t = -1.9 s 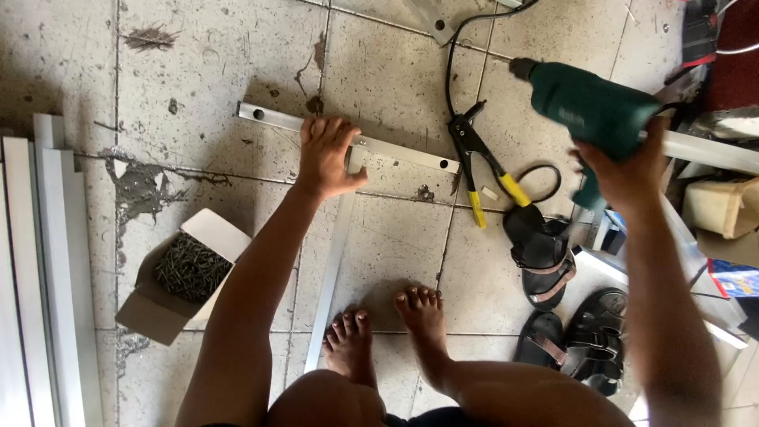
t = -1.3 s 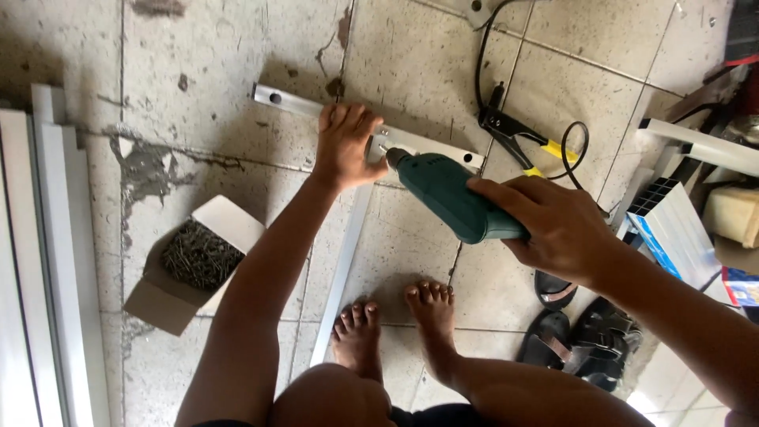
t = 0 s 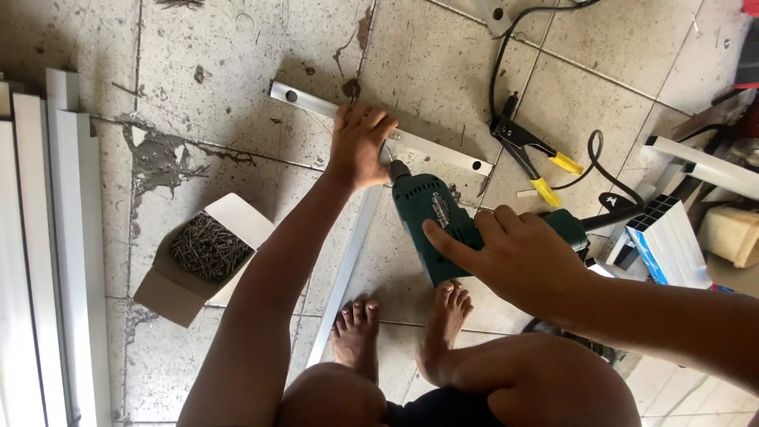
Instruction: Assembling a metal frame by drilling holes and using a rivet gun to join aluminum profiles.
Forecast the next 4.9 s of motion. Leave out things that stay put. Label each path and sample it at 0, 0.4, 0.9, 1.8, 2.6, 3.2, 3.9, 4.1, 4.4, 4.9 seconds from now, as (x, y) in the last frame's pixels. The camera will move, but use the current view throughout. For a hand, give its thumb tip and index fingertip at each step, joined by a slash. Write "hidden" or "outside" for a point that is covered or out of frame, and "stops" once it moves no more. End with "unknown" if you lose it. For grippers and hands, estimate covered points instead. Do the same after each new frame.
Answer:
green electric drill: (434, 219) (421, 223) (409, 217) (417, 212) (629, 166) stops
black rivet gun with yellow handles: (524, 147) (524, 147) (524, 147) (524, 147) (524, 147) (523, 134) (609, 141) (535, 147) (513, 201) (446, 245)
left hand: (395, 160)/(396, 124) (394, 165)/(398, 123) (394, 165)/(400, 126) (392, 158)/(396, 124) (227, 244)/(201, 242) (187, 221)/(185, 207) (208, 206)/(198, 197) (205, 210)/(196, 200) (189, 248)/(163, 213) (339, 223)/(337, 214)
right hand: (480, 253)/(431, 220) (471, 254)/(420, 221) (477, 249)/(416, 213) (483, 229)/(417, 195) (611, 186)/(601, 172) (522, 173)/(545, 123) (581, 152)/(594, 104) (550, 148)/(528, 92) (516, 214)/(518, 189) (437, 242)/(462, 265)

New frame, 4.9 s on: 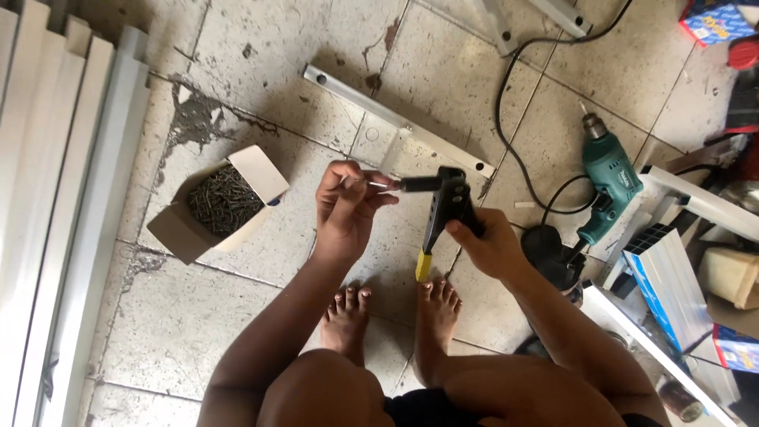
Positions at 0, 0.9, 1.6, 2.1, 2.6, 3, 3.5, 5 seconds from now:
black rivet gun with yellow handles: (448, 211) (442, 241) (432, 166) (429, 153) (435, 168) (437, 182) (443, 183) (443, 172)
T-shaped aluminum frame: (391, 154) (391, 154) (380, 192) (375, 193) (380, 185) stops
left hand: (360, 182)/(359, 177) (374, 171)/(388, 183) (411, 167)/(414, 121) (411, 165)/(412, 115) (400, 134)/(430, 148) (394, 147)/(424, 160) (404, 143)/(431, 158) (400, 134)/(430, 150)
right hand: (441, 220)/(461, 245) (440, 268)/(441, 234) (435, 181)/(446, 163) (433, 174)/(444, 158) (437, 197)/(447, 157) (460, 222)/(465, 218) (451, 231)/(468, 209) (457, 221)/(473, 208)

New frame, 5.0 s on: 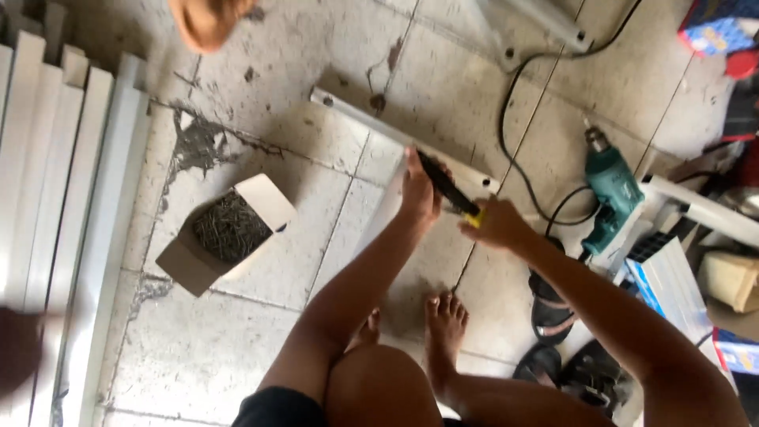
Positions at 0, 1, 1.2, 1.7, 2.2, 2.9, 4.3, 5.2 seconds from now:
black rivet gun with yellow handles: (446, 186) (549, 243) (633, 374) stops
T-shaped aluminum frame: (387, 202) (387, 202) (357, 225) (288, 400) outside outside outside outside
left hand: (404, 150)/(434, 166) (361, 285)/(337, 253) (329, 302)/(314, 301) (292, 405)/(275, 401) outside outside outside outside
right hand: (461, 234)/(475, 221) (536, 250)/(526, 243) (500, 224)/(523, 229) (332, 149)/(297, 137) unknown

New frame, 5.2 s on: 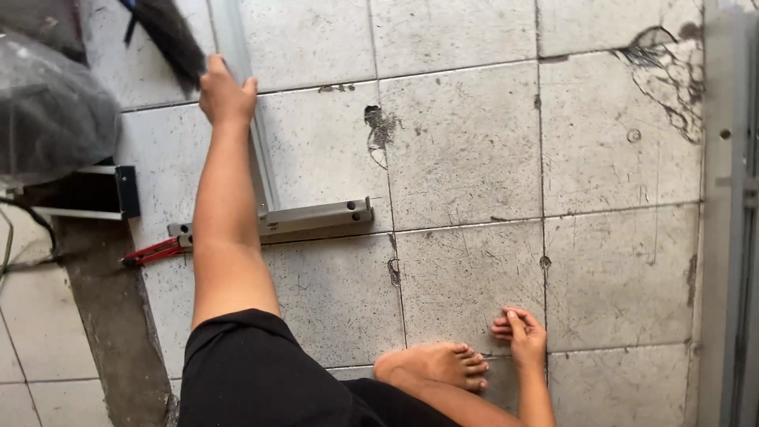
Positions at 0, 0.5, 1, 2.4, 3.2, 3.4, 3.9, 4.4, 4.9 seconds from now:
T-shaped aluminum frame: (254, 130) (267, 135) (266, 320) stops
left hand: (246, 83)/(218, 62) (266, 84)/(239, 76) (424, 272)/(417, 250) outside outside outside outside outside outside
right hand: (512, 311)/(506, 306) (517, 302)/(511, 298) (576, 360)/(573, 344) outside outside outside outside outside outside

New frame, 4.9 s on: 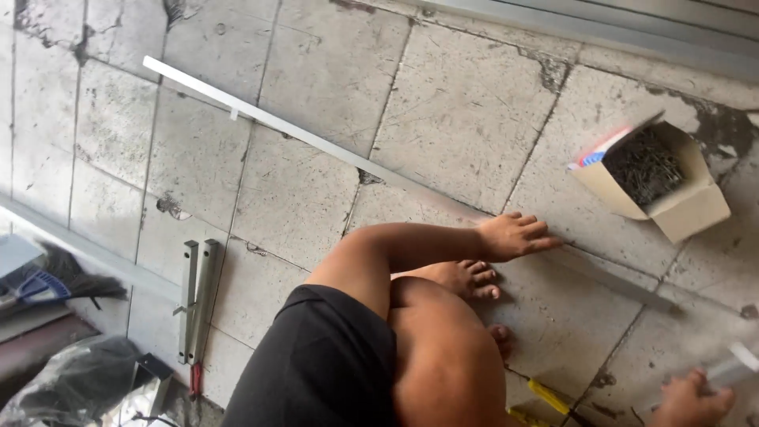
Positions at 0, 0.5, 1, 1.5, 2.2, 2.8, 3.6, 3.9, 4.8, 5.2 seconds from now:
long aluminum profile: (409, 186) (505, 222) (580, 285) (567, 285) (642, 352) (628, 343) (603, 323) (603, 320) (611, 314) (605, 318)
short aluminum crossbar with holes: (733, 368) (715, 324) (716, 325) (684, 311) (674, 339) (660, 334) (638, 327) (638, 327) (645, 328) (637, 328)
left hand: (537, 250)/(550, 243) (537, 261)/(550, 247) (535, 273)/(555, 266) (527, 272)/(542, 266) (630, 351)/(681, 361) (632, 352)/(660, 353) (610, 337)/(643, 351) (612, 338)/(644, 352) (627, 342)/(651, 355) (616, 345)/(644, 351)
right hand: (701, 359)/(714, 371) (651, 359)/(674, 368) (654, 359)/(684, 365) (640, 356)/(671, 351) outside outside outside outside outside/(651, 414) outside

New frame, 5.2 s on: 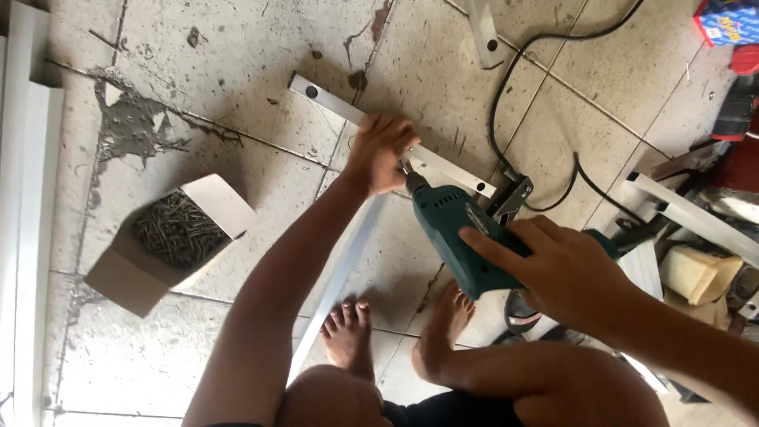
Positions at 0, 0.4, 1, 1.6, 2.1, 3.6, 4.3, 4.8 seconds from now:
green electric drill: (463, 235) (491, 251) (474, 253) (459, 239) (450, 236) (445, 232) (648, 225) (605, 154)
long aluminum profile: (345, 263) (341, 265) (344, 267) (341, 268) (344, 264) (341, 271) (336, 285) (336, 285)
left hand: (412, 159)/(416, 138) (408, 180)/(419, 112) (405, 174)/(414, 131) (399, 168)/(415, 131) (406, 178)/(414, 132) (405, 177)/(413, 133) (424, 169)/(427, 103) (156, 196)/(147, 185)
right hand: (526, 285)/(469, 229) (540, 305)/(508, 246) (527, 306)/(486, 244) (511, 280)/(466, 232) (491, 275)/(437, 234) (496, 263)/(434, 227) (621, 246)/(650, 204) (596, 166)/(581, 158)

